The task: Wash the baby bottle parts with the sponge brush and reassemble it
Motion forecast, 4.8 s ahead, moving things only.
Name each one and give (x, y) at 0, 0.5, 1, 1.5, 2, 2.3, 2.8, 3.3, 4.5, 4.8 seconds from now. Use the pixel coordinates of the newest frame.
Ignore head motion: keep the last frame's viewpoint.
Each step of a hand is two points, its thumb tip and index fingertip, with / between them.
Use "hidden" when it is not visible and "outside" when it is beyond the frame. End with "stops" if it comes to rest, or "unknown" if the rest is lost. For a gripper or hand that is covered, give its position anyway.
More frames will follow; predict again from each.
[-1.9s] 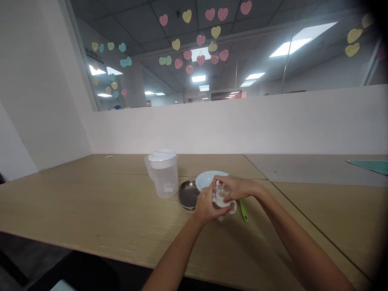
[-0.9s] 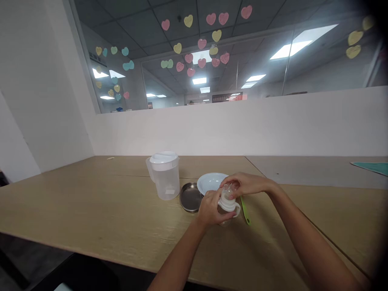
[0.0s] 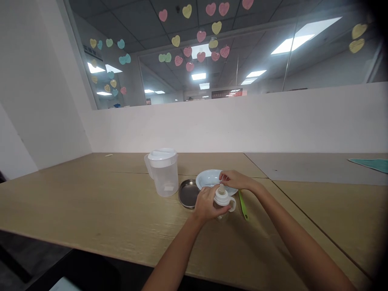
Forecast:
white bottle collar ring: (222, 196) (221, 197) (223, 195) (223, 192) (223, 177) (226, 164) (221, 174) (220, 176) (206, 185) (208, 184)
bottle nipple with weighted straw: (222, 189) (221, 190) (223, 190) (223, 186) (224, 172) (227, 159) (222, 170) (223, 173) hidden hidden
left hand: (230, 208)/(221, 186) (229, 207)/(217, 186) (230, 208)/(218, 187) (230, 208)/(218, 187) (230, 208)/(218, 182) (220, 199)/(208, 178) (213, 190)/(214, 187) (211, 188)/(215, 188) (213, 187)/(206, 175) (213, 188)/(208, 176)
right hand: (221, 183)/(220, 182) (223, 200)/(216, 189) (220, 189)/(226, 188) (225, 184)/(220, 187) (228, 170)/(223, 170) (232, 157)/(228, 154) (222, 167)/(220, 167) (225, 170)/(224, 172) (210, 180)/(209, 178) (212, 182)/(204, 170)

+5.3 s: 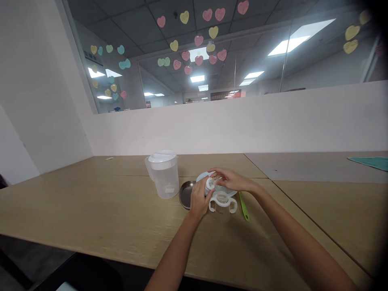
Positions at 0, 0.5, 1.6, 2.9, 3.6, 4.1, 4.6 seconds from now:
translucent pitcher with white lid: (165, 175) (165, 175) (165, 175) (165, 170) (181, 172) (182, 169) (183, 167)
left hand: (213, 189)/(209, 177) (212, 188)/(208, 177) (208, 189)/(204, 187) (176, 178)/(153, 178) (184, 182)/(171, 171) unknown
right hand: (217, 182)/(207, 172) (219, 180)/(212, 171) (227, 189)/(219, 183) (228, 195)/(221, 197) stops

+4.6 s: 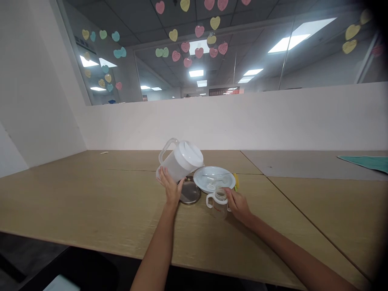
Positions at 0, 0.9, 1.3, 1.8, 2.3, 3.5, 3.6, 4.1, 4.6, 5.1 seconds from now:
bottle nipple with weighted straw: (216, 179) (216, 179) (216, 179) (216, 179) (216, 179) hidden hidden (208, 169) (201, 165) (191, 168)
translucent pitcher with white lid: (181, 162) (198, 170) (186, 161) (162, 163) (162, 165) (161, 169) stops
yellow sponge brush with green handle: (237, 182) (237, 182) (237, 182) (237, 182) (237, 182) (240, 184) (243, 181) (228, 169) (225, 173) (222, 178)
left hand: (184, 177)/(166, 167) (195, 183)/(182, 168) (188, 177)/(168, 166) (175, 174)/(153, 174) (175, 174)/(153, 175) (218, 177)/(219, 178) (217, 175)/(218, 176) (210, 171)/(211, 170) (203, 169)/(203, 169) (188, 171)/(189, 171)
right hand: (227, 191)/(218, 191) (227, 191)/(220, 194) (226, 191)/(218, 192) (226, 191)/(218, 192) (226, 191)/(218, 192) (238, 186)/(241, 192) (242, 183)/(245, 188) (234, 177)/(238, 180) (234, 182)/(230, 177) (236, 184)/(228, 178)

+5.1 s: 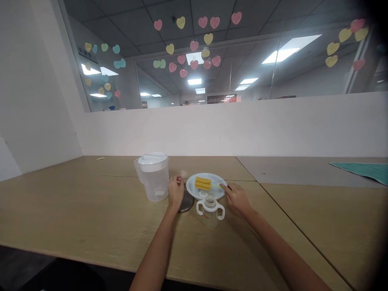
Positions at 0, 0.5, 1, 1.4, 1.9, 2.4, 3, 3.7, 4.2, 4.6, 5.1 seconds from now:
bottle nipple with weighted straw: (183, 175) (182, 190) (178, 189) (175, 189) stops
yellow sponge brush with green handle: (214, 185) (219, 184) (223, 184) (221, 184) (216, 183) (211, 183) (213, 186) (217, 182) stops
left hand: (181, 178)/(182, 177) (179, 192)/(182, 191) (189, 182)/(193, 179) (203, 185)/(203, 189) (197, 183)/(195, 180) (196, 186)/(196, 172) (200, 189)/(209, 177) (183, 186)/(181, 178) (183, 195)/(182, 179) (181, 195)/(184, 180) (196, 185)/(200, 183)
right hand: (228, 192)/(221, 185) (233, 192)/(227, 186) (235, 191)/(230, 188) (234, 191)/(229, 189) (231, 192)/(224, 187) (232, 191)/(219, 183) (229, 192)/(219, 185) (237, 194)/(226, 183) stops

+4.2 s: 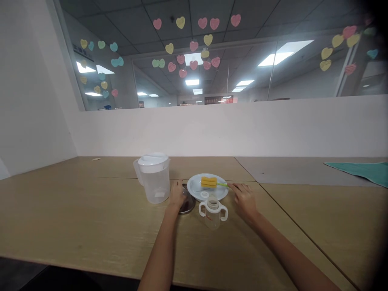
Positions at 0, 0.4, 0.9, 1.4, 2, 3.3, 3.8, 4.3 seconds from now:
yellow sponge brush with green handle: (219, 184) (220, 184) (221, 184) (223, 185) (223, 185) (224, 179) (225, 184) (226, 190)
left hand: (184, 196)/(183, 180) (182, 197)/(185, 181) (198, 186)/(201, 184) (212, 195)/(214, 196) (213, 195)/(215, 198) (191, 187)/(196, 186) (184, 197)/(186, 196) (187, 187)/(188, 188)
right hand: (240, 194)/(228, 184) (240, 194)/(228, 184) (240, 193)/(229, 184) (241, 192)/(231, 184) (242, 193)/(232, 185) (241, 192)/(231, 182) (241, 192)/(233, 186) (241, 193)/(237, 194)

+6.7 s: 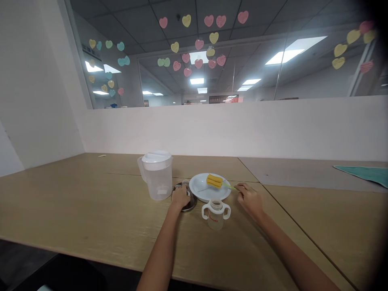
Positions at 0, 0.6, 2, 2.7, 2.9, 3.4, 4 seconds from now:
clear baby bottle with white handles: (216, 215) (216, 215) (239, 217) (196, 181) (191, 180) (198, 186) (202, 187)
yellow sponge brush with green handle: (225, 184) (225, 185) (226, 185) (228, 173) (220, 179) (219, 186) (216, 188)
left hand: (187, 197)/(187, 189) (187, 193)/(189, 191) (246, 232)/(235, 196) (203, 184)/(196, 172) (195, 183)/(192, 172) (199, 186)/(208, 179) (203, 188)/(211, 181)
right hand: (243, 191)/(234, 187) (243, 191)/(235, 188) (243, 192)/(236, 188) (244, 188)/(236, 178) (241, 191)/(229, 182) (241, 190)/(228, 183) (235, 195)/(222, 187)

